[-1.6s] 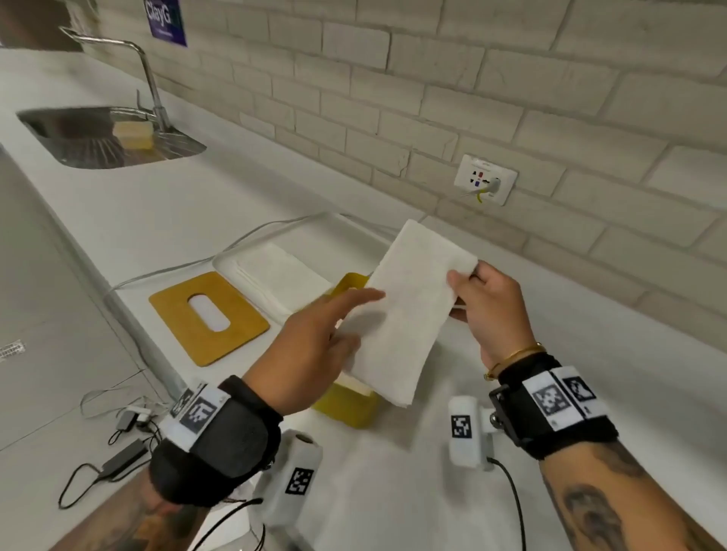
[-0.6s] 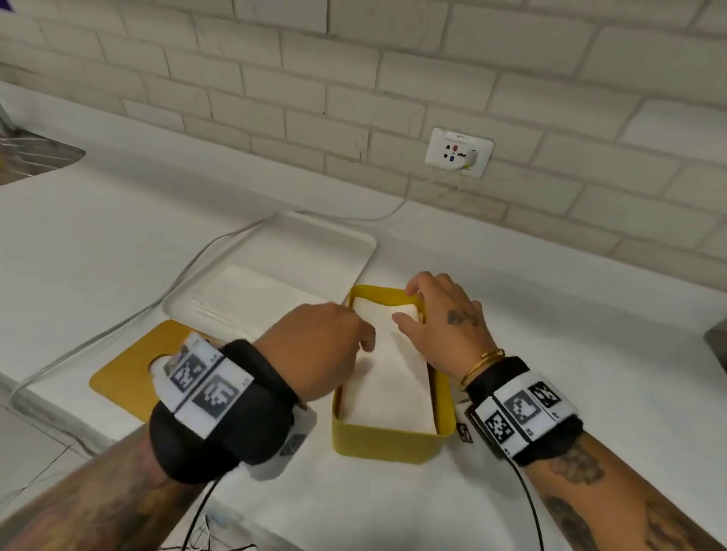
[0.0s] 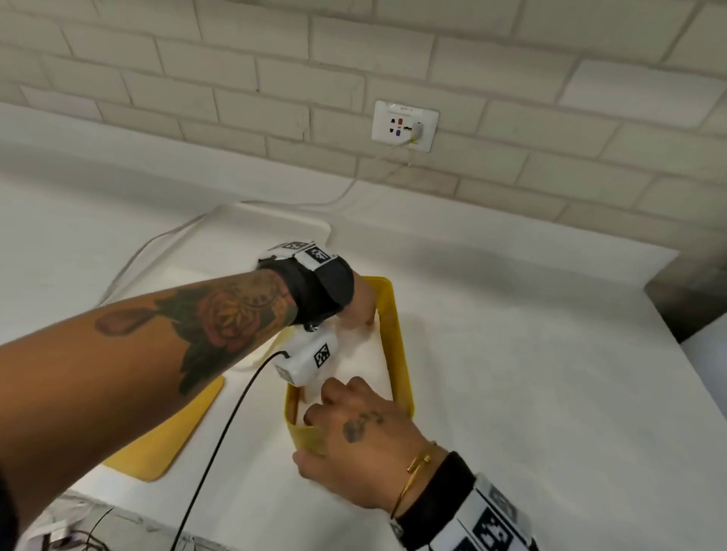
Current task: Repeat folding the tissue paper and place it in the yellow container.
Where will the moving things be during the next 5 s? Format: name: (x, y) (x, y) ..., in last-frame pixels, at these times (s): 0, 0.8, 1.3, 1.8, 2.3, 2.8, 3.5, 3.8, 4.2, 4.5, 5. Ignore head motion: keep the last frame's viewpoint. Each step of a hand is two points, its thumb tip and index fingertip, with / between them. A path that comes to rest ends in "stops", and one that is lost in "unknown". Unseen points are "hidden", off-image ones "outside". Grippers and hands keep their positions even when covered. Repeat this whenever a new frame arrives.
folded white tissue stack: (358, 361) (346, 348) (347, 354) stops
folded white tissue stack: hidden hidden hidden hidden (471, 362) (484, 351) (617, 361) (613, 357) (550, 407) (512, 404) (505, 434)
left hand: (358, 318)/(363, 315) (376, 286)/(382, 280) (475, 382)/(470, 370) (464, 401)/(455, 398) (470, 405)/(460, 399) (491, 402)/(483, 384) (596, 326)/(583, 341) (576, 311)/(576, 321) (545, 367)/(536, 362) (505, 359)/(500, 352) (491, 386)/(505, 389)
right hand: (299, 452)/(314, 425) (373, 421)/(361, 398) (498, 335)/(509, 344) (478, 329)/(489, 311) (477, 341)/(485, 325) (500, 317)/(507, 309) (657, 278)/(655, 247) (629, 393)/(579, 356) (578, 478)/(553, 456) (596, 433)/(589, 429) (562, 374)/(560, 367)

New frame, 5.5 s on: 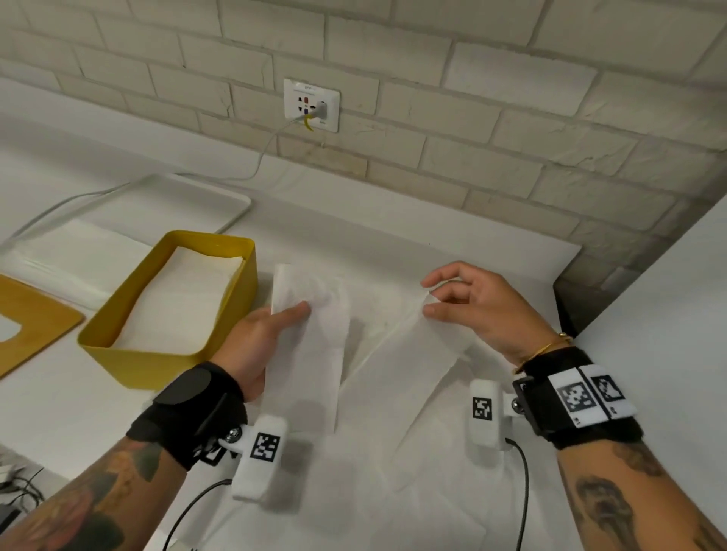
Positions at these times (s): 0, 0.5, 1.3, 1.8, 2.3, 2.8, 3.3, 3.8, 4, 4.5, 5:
folded white tissue stack: (307, 350) (352, 313) (335, 356) (306, 330) (346, 363) (357, 362) (362, 365) (343, 351) (320, 341) (310, 371) (305, 378)
white tissue sheet: (400, 381) (413, 351) (350, 356) (361, 343) (352, 365) hidden hidden hidden hidden hidden hidden
left hand: (307, 303)/(321, 306) (357, 285)/(378, 282) (333, 323)/(348, 320) (308, 313)/(338, 316) (317, 306)/(353, 302) (314, 294)/(363, 306) (339, 306)/(370, 310) (331, 299)/(350, 296) (308, 289)/(324, 281) (302, 321)/(315, 317) (298, 328)/(311, 324)
right hand: (424, 311)/(424, 288) (405, 276)/(398, 247) (398, 277)/(410, 277) (394, 307)/(394, 289) (358, 309)/(348, 295) (367, 312)/(359, 306) (370, 316)/(366, 307) (345, 352)/(345, 333) (341, 411)/(340, 400) (447, 355)/(457, 342) (451, 342)/(456, 339)

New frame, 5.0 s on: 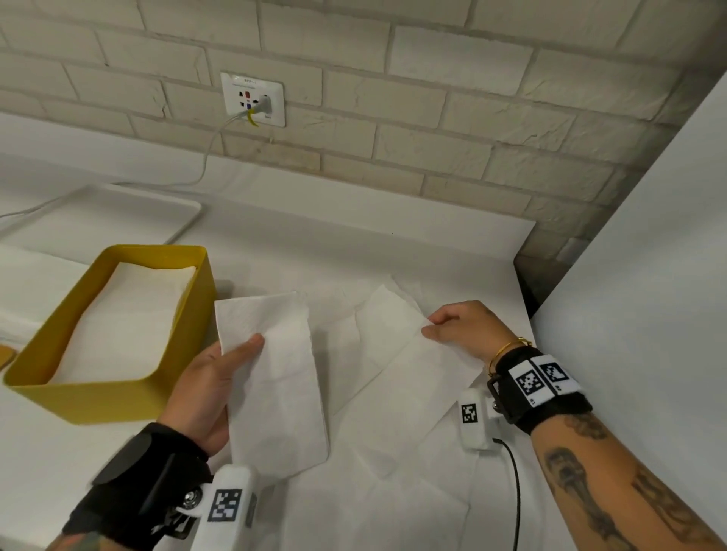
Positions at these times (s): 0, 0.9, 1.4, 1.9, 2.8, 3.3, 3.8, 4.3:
folded white tissue stack: (274, 386) (277, 388) (274, 387) (273, 383) (316, 332) (308, 364) (296, 363) (333, 359)
white tissue sheet: (407, 392) (407, 405) (405, 403) (403, 403) (402, 345) (365, 355) (354, 322) (334, 360)
left hand: (261, 336)/(274, 329) (264, 339)/(275, 335) (260, 338)/(273, 334) (260, 333)/(272, 327) (299, 287)/(320, 291) (334, 345)/(337, 327) (296, 318)/(326, 315) (268, 297)/(327, 309)
right hand: (422, 329)/(426, 326) (424, 341)/(431, 319) (425, 318)/(436, 317) (436, 343)/(434, 291) (388, 287)/(381, 280) (380, 308)/(379, 292) (373, 331)/(360, 289) (343, 327)/(344, 321)

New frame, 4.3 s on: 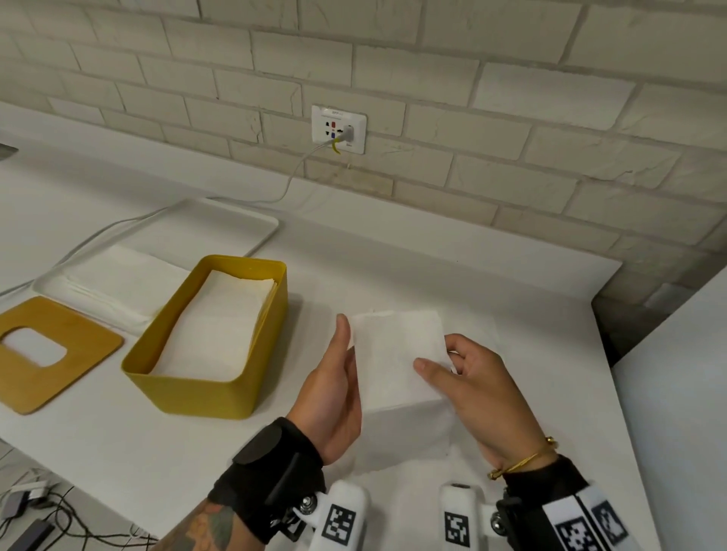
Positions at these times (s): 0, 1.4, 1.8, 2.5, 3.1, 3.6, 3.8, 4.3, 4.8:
folded white tissue stack: (402, 389) (339, 366) (339, 355) (388, 391) (375, 372) (411, 376) (410, 376) (355, 341) (343, 354)
white tissue sheet: hidden (457, 367) (489, 336) (431, 404) (460, 352) (411, 376) hidden hidden hidden
left hand: (346, 319)/(398, 336) (304, 318)/(325, 318) (308, 307)/(326, 306) (399, 334)/(418, 335) (362, 316)/(390, 321) (368, 300)/(411, 316) (398, 325)/(418, 335) (327, 287)/(359, 294) (322, 306)/(343, 309)
right hand: (415, 357)/(416, 351) (477, 349)/(489, 342) (517, 299)/(533, 295) (432, 313)/(427, 296) (492, 377)/(465, 319) (426, 340)/(431, 322) (424, 339)/(431, 323) (433, 404)/(440, 399) (435, 367)/(452, 357)

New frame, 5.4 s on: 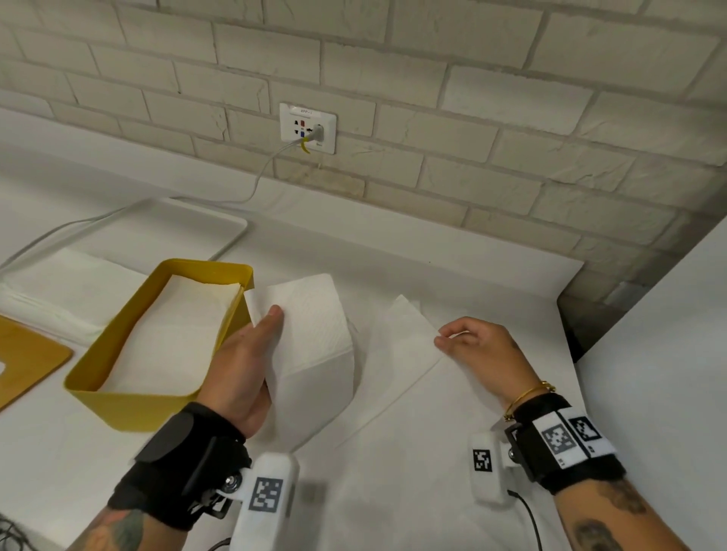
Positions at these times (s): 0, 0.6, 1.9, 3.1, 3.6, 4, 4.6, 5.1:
folded white tissue stack: (307, 358) (318, 351) (365, 394) (354, 376) (382, 374) (388, 380) (376, 376) (367, 366)
white tissue sheet: (392, 369) (443, 370) (419, 417) (414, 383) (393, 374) hidden hidden hidden
left hand: (282, 307)/(301, 306) (297, 297)/(318, 302) (394, 353)/(403, 348) (350, 316)/(374, 326) (352, 314)/(382, 325) (360, 313)/(394, 326) (349, 315)/(380, 329) (346, 309)/(372, 317)
right hand: (434, 338)/(438, 338) (483, 308)/(473, 292) (405, 320)/(404, 301) (438, 324)/(426, 314) (418, 339)/(412, 322) (415, 328)/(408, 317) (392, 345)/(399, 331) (372, 363)/(383, 335)

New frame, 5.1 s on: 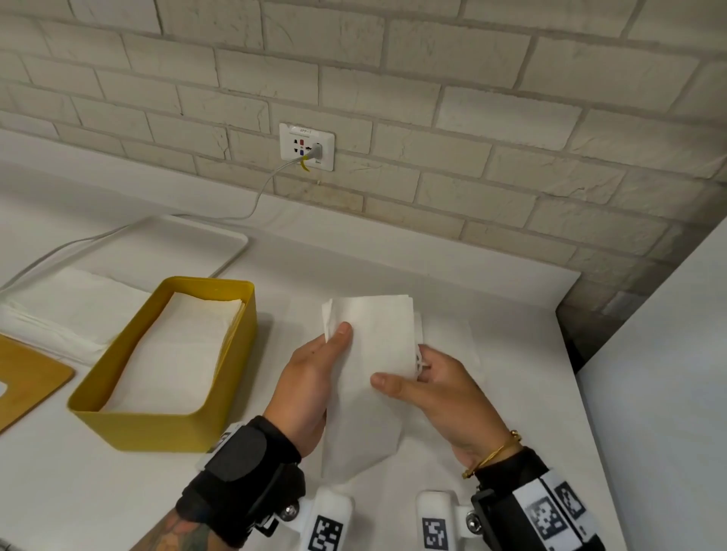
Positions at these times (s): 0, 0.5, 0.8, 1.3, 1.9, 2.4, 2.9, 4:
folded white tissue stack: (368, 382) (361, 376) (347, 352) (345, 369) (331, 375) (333, 373) (334, 375) (333, 393)
white tissue sheet: hidden hidden hidden (456, 340) (449, 344) (449, 272) (439, 272) (409, 369)
left hand: (346, 325)/(372, 332) (320, 302)/(351, 307) (320, 311)/(341, 311) (323, 326)/(341, 319) (307, 335)/(322, 326) (309, 333)/(324, 324) (311, 334)/(327, 324) (314, 346)/(333, 338)
right hand: (373, 379)/(383, 350) (358, 395)/(360, 370) (350, 437)/(350, 413) (368, 385)/(364, 373) (457, 351)/(484, 343) (460, 265)/(475, 235) (465, 234)/(451, 222) (431, 329)/(423, 320)

